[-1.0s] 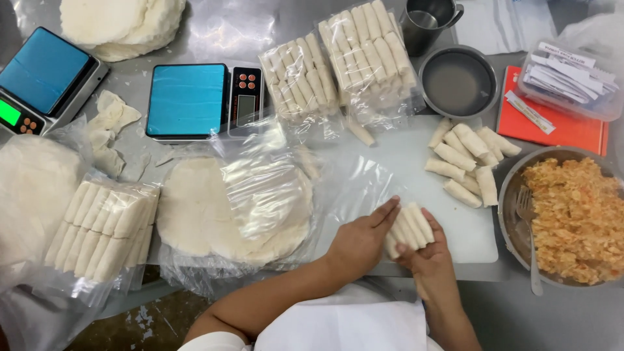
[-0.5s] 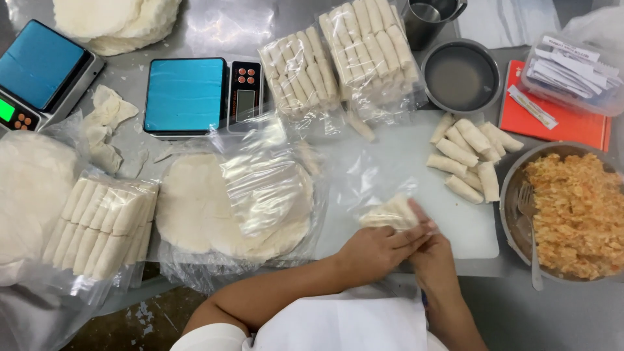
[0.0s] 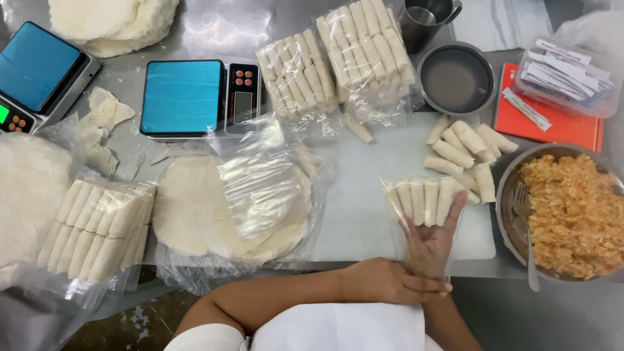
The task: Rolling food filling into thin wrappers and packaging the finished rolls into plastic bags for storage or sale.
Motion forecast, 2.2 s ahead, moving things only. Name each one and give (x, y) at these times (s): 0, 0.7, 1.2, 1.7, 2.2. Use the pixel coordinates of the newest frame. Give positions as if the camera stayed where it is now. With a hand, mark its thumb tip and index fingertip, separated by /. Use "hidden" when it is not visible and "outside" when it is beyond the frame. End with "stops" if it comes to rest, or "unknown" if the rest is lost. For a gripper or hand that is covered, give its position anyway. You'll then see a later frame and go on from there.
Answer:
clear plastic bag: (422, 229) (401, 248) (353, 199) (388, 228) (393, 243)
bunch of five spring rolls: (422, 201) (361, 237) (316, 205) (358, 228) (362, 239)
single spring roll: (484, 182) (484, 182) (449, 203) (404, 224) (399, 231)
left hand: (413, 294)/(445, 294) (346, 205)/(373, 203) (284, 176)/(319, 162) (338, 198)/(370, 193) (348, 205)/(382, 208)
right hand: (404, 219)/(463, 193) (430, 262)/(419, 226) (437, 216)/(455, 197) (415, 240)/(406, 226) (407, 254)/(403, 219)

